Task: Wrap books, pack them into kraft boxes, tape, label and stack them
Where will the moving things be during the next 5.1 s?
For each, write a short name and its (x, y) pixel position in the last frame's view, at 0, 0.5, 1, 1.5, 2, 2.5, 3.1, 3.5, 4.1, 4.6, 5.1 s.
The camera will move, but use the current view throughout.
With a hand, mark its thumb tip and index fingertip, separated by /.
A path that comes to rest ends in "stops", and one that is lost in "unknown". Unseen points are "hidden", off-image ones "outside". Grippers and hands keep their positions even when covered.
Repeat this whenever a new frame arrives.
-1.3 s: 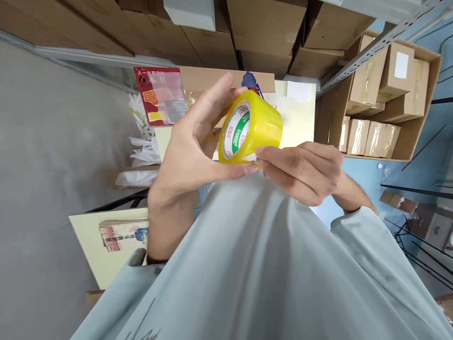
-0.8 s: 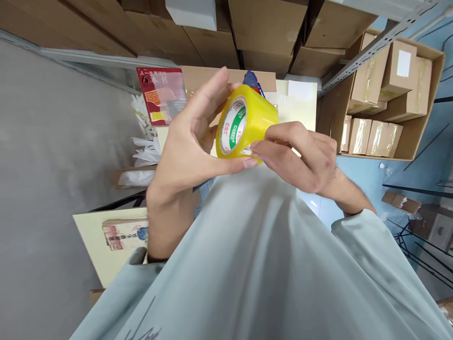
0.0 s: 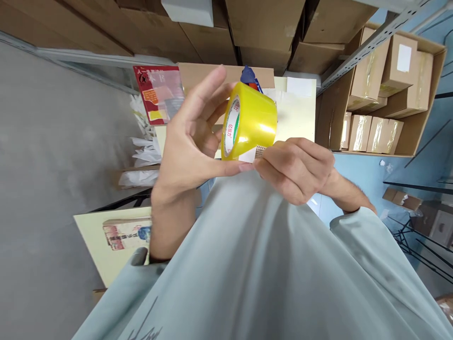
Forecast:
yellow packing tape roll: (249, 122) (246, 118) (231, 115) (233, 120) (233, 115) (242, 110) (238, 133) (223, 140) (204, 129) (207, 134) (217, 130)
left hand: (246, 185)/(225, 71) (251, 168)/(234, 112) (228, 146)/(219, 136) (216, 141)/(211, 126) (207, 134)/(204, 128) (213, 113)/(212, 104) (224, 112)/(226, 115) (193, 95)/(197, 97) (94, 59)/(75, 51) (88, 109)/(56, 110) (33, 46)/outside
right hand: (254, 166)/(247, 168) (248, 157)/(244, 150) (261, 136)/(237, 94) (257, 110)/(227, 89) (263, 100)/(227, 81) (270, 105)/(241, 78) (251, 126)/(234, 106) (228, 132)/(230, 144) (225, 139)/(231, 149) (228, 145)/(230, 153) (237, 146)/(238, 150)

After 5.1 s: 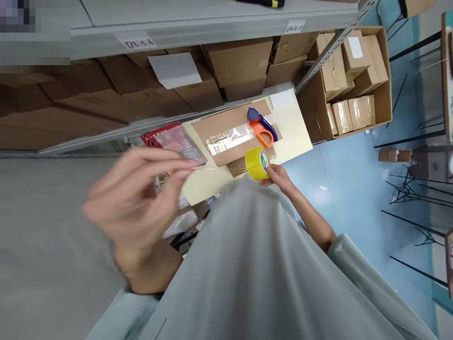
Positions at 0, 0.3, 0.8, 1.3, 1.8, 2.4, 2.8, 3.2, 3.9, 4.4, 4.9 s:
yellow packing tape roll: (258, 164) (264, 150) (265, 136) (261, 137) (232, 143) (233, 142) (233, 142) (232, 141) (232, 140) (231, 141) (221, 140)
orange and blue tape dispenser: (261, 127) (261, 127) (261, 127) (261, 127) (261, 127) (258, 128) (252, 130) (257, 117) (256, 122) (253, 119) (219, 153)
left hand: (195, 166)/(191, 157) (153, 134)/(148, 132) (179, 134)/(174, 134) (158, 130)/(157, 133) (145, 147)/(142, 154) (155, 159)/(152, 162) (154, 161)/(151, 166) (151, 159)/(147, 162) (154, 162)/(150, 168) (154, 162)/(151, 166) (142, 164)/(146, 164)
right hand: (261, 167)/(262, 170) (266, 154)/(273, 155) (269, 139)/(277, 139) (266, 140)/(272, 138) (238, 139)/(248, 141) (269, 134)/(271, 129) (259, 129)/(266, 134) (263, 117)/(268, 122) (257, 133)/(260, 125) (255, 126)/(259, 126) (239, 159)/(243, 155)

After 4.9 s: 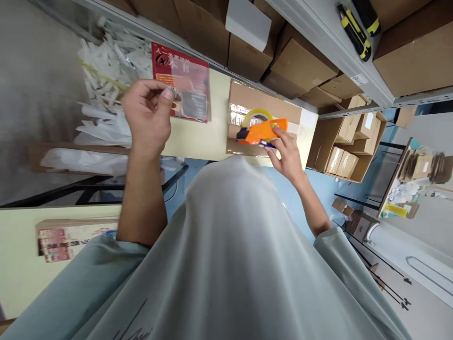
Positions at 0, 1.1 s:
orange and blue tape dispenser: (262, 133) (250, 137)
left hand: (174, 90)/(167, 89) (170, 107)/(168, 98)
right hand: (265, 147)/(265, 145) (256, 145)/(255, 135)

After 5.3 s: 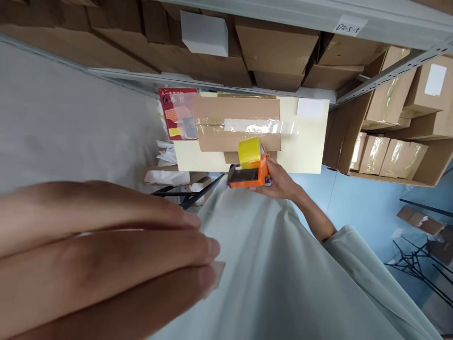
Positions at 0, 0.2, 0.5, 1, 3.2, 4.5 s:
yellow packing tape roll: (251, 152) (252, 151) (253, 148) (241, 150) (259, 122) (372, 111)
orange and blue tape dispenser: (249, 174) (247, 174) (247, 169) (245, 165) (233, 123) (340, 115)
right hand: (243, 193)/(246, 171) (241, 192)/(246, 169) (238, 186)/(246, 166) (241, 181)/(252, 164) (218, 135)/(249, 127) (332, 124)/(349, 121)

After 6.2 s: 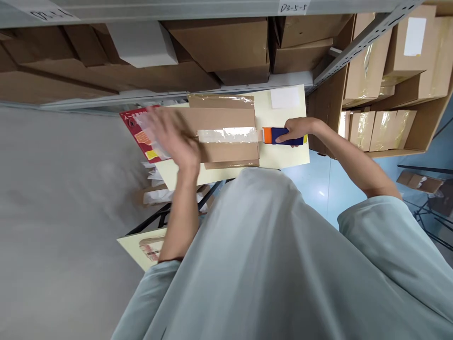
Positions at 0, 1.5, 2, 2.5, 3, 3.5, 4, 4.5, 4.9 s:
yellow packing tape roll: (305, 139) hidden (301, 124) (226, 2) outside outside stops
orange and blue tape dispenser: (282, 136) (273, 136) (283, 123) (179, 15) outside outside stops
kraft cardboard box: (214, 134) (214, 134) (214, 134) (214, 134) (214, 134) (214, 134) (218, 133) (206, 141) (214, 116)
left hand: (193, 125)/(168, 109) (261, 132)/(246, 111) (264, 131)/(251, 109) (123, 44)/(132, 2) (107, 69)/(86, 30) (168, 144)/(162, 137) (190, 135)/(185, 136) (166, 147)/(164, 137) (194, 169)/(187, 159)
right hand: (271, 149)/(288, 147) (264, 142)/(273, 137) (280, 131)/(287, 129) (188, 56)/(201, 22) outside (249, 139)/(257, 114) (244, 135)/(254, 128) (254, 148)/(255, 124) (264, 162)/(261, 140)

